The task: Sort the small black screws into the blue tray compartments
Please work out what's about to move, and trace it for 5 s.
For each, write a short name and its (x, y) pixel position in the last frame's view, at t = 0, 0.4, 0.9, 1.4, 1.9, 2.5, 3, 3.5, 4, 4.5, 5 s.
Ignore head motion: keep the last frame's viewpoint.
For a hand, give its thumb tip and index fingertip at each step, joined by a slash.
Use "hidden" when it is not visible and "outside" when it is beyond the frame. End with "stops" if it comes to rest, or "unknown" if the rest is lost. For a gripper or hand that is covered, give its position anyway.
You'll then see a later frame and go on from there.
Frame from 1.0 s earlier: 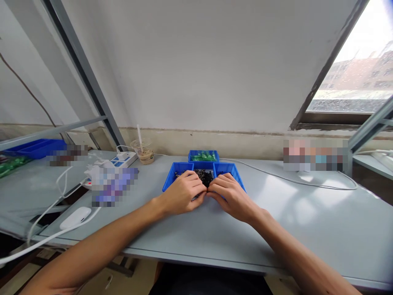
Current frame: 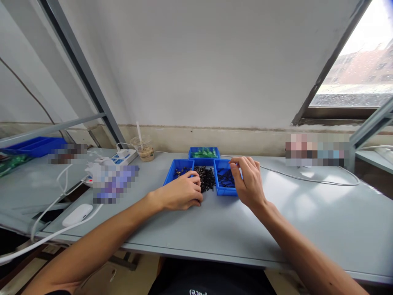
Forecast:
left hand: (200, 204)/(198, 206) (206, 191)/(206, 189) (207, 188)/(208, 182) (209, 190)/(203, 187) (207, 185)/(207, 184) (206, 185)/(208, 184) (206, 185)/(208, 184) (205, 186)/(205, 189) (205, 188)/(206, 191) (205, 190)/(206, 193) (206, 191)/(205, 194)
right hand: (232, 165)/(229, 168) (212, 184)/(213, 187) (207, 191)/(206, 191) (205, 192)/(204, 191) (210, 185)/(208, 186) (211, 184)/(209, 186) (212, 184)/(209, 185) (213, 187)/(208, 187) (214, 186)/(209, 190) (212, 188)/(210, 193) (209, 189)/(215, 198)

